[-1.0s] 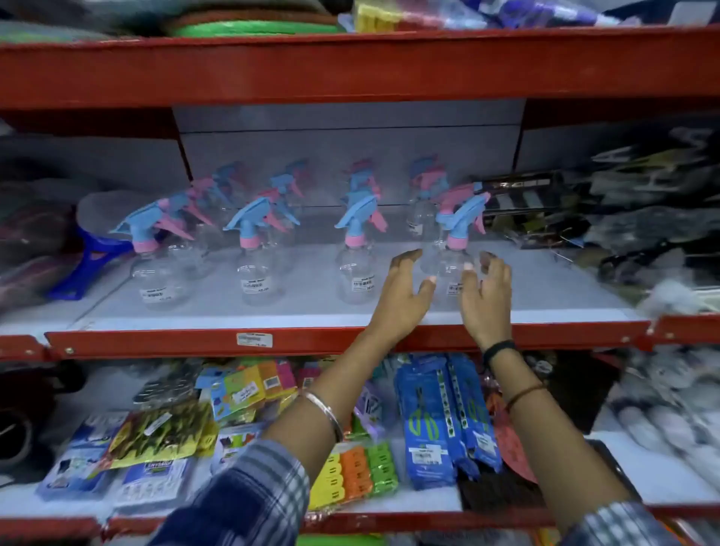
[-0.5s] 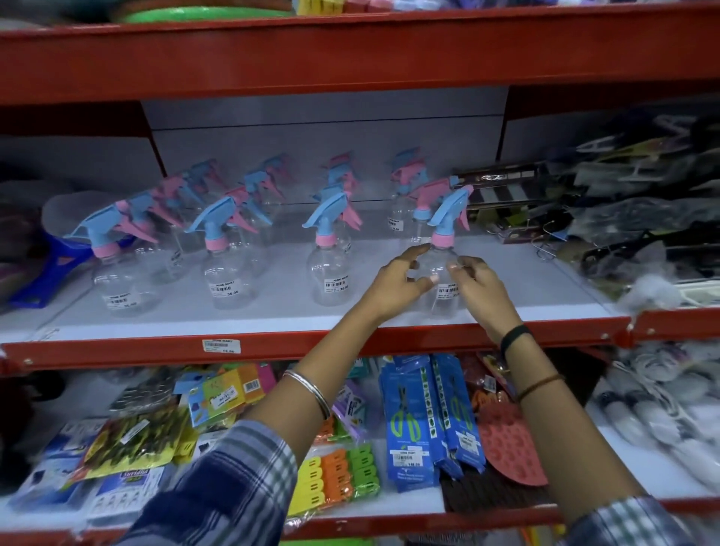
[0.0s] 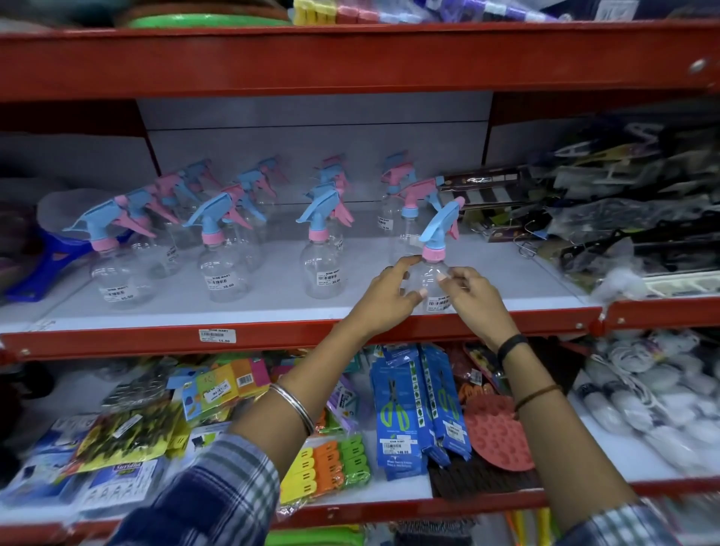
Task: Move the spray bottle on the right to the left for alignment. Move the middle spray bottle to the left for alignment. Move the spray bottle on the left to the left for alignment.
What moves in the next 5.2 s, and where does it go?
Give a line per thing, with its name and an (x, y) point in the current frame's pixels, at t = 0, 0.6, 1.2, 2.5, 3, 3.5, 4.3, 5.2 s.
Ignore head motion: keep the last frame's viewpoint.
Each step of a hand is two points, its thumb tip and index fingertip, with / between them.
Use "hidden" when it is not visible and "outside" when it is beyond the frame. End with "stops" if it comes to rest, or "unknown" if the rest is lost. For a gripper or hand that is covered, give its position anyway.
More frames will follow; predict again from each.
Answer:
clear spray bottle with blue and pink trigger: (321, 250) (321, 250) (321, 262) (320, 269) stops
clear spray bottle with blue and pink trigger: (217, 252) (217, 252) (217, 252) (217, 253) (197, 273) stops
clear spray bottle with blue and pink trigger: (111, 258) (111, 258) (111, 258) (111, 258) (111, 258) (111, 258) (95, 268) (68, 279)
left hand: (426, 287)/(421, 253) (304, 253)/(286, 239) (322, 278)/(314, 250) (201, 262)/(204, 246) (185, 288)/(192, 261) (69, 279)/(70, 267) (78, 280)/(82, 255) (19, 282)/(60, 274)
right hand: (438, 273)/(441, 272) (347, 264)/(348, 261) (328, 267)/(337, 256) (214, 261)/(240, 251) (197, 283)/(223, 273) (132, 292)/(144, 282) (90, 277)/(125, 271) (95, 281)/(80, 305)

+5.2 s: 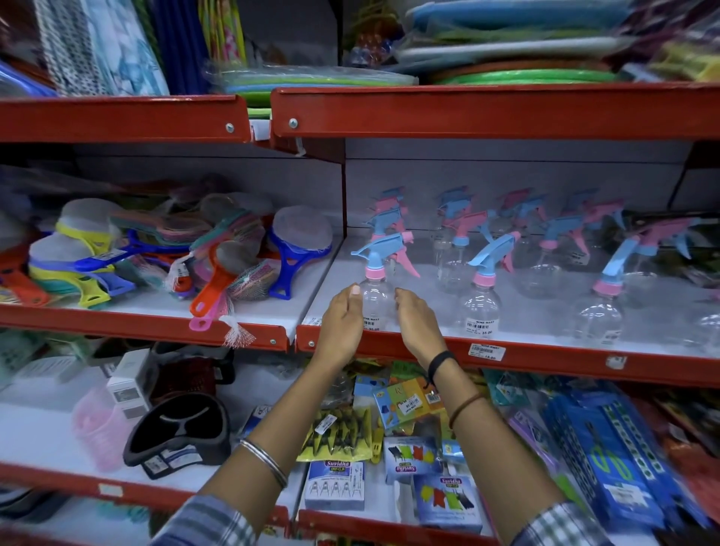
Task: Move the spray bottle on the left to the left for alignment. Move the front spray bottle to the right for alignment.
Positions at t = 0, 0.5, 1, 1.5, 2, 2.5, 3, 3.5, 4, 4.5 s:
clear spray bottle with blue and pink trigger: (604, 299) (604, 299) (604, 299) (604, 299) (604, 299) (604, 299) (606, 300) (617, 301) (628, 300) (628, 300)
left hand: (356, 284)/(364, 280) (356, 286)/(359, 282) (476, 310)/(465, 297) (468, 288)/(465, 285) (473, 289)/(467, 285) (550, 310)/(547, 298) (625, 303)/(585, 296) (618, 290)/(587, 288) (709, 323)/(693, 314) outside
right hand: (403, 289)/(397, 309) (402, 295)/(389, 304) (517, 290)/(496, 293) (520, 295)/(492, 317) (517, 294)/(491, 299) (636, 304)/(604, 295) (657, 295)/(607, 299) (664, 308)/(624, 314) outside outside

